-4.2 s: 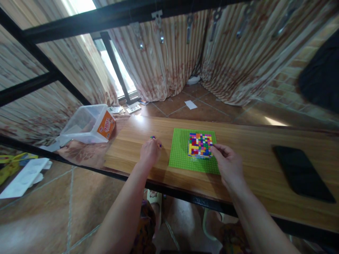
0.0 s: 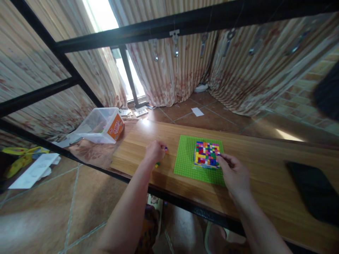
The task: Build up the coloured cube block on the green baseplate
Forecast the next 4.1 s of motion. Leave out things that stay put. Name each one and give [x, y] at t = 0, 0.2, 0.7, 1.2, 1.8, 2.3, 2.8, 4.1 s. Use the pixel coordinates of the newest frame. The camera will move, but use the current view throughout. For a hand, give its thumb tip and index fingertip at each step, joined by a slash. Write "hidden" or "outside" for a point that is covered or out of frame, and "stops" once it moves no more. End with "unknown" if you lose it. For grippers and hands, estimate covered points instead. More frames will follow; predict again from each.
small red brick: hidden hidden hidden hidden [196, 155] [202, 156] [207, 159] hidden
left hand: [164, 149]/[167, 151] [161, 150]/[165, 149] [160, 155]/[165, 148] [161, 155]/[165, 148] [194, 157]/[197, 158] [202, 161]/[204, 158] [208, 162]/[209, 157] [203, 162]/[203, 147]
right hand: [217, 156]/[217, 155] [217, 156]/[217, 156] [217, 156]/[216, 156] [217, 155]/[216, 155] [222, 153]/[220, 153] [223, 154]/[221, 152] [222, 154]/[220, 152] [208, 155]/[215, 149]

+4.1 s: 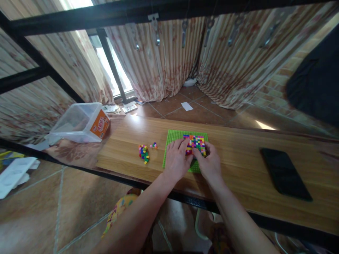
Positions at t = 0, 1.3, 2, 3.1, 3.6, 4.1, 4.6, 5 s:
left hand: [191, 154]/[190, 141] [165, 146]/[169, 144] [197, 153]/[201, 156] [197, 153]/[200, 155] [193, 154]/[198, 146] [195, 154]/[199, 145] [194, 155]/[200, 144] [156, 144]/[155, 137]
right hand: [194, 148]/[201, 142] [208, 143]/[204, 145] [208, 144]/[204, 145] [206, 145]/[205, 144] [198, 152]/[203, 141] [198, 151]/[201, 143] [197, 151]/[200, 144] [195, 149]/[201, 136]

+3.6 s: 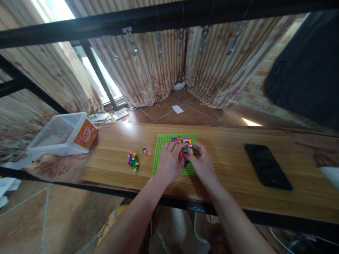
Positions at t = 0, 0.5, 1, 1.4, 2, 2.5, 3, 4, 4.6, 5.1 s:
small bunch of coloured bricks: [145, 151] [145, 151] [145, 151] [149, 150] [157, 148] [166, 147] [172, 151] hidden hidden hidden
left hand: [182, 156]/[186, 148] [183, 156]/[186, 147] [182, 157]/[187, 146] [145, 150]/[144, 142] [147, 153]/[151, 153] [165, 146]/[168, 143] [172, 150]/[175, 148] [169, 145]/[166, 151] stops
right hand: [186, 154]/[191, 143] [186, 153]/[189, 145] [185, 153]/[188, 146] [182, 152]/[188, 138] [177, 157]/[182, 144] [182, 150]/[178, 142] [179, 150]/[173, 147] [184, 149]/[182, 148] [179, 156]/[179, 157] [181, 157]/[180, 159]

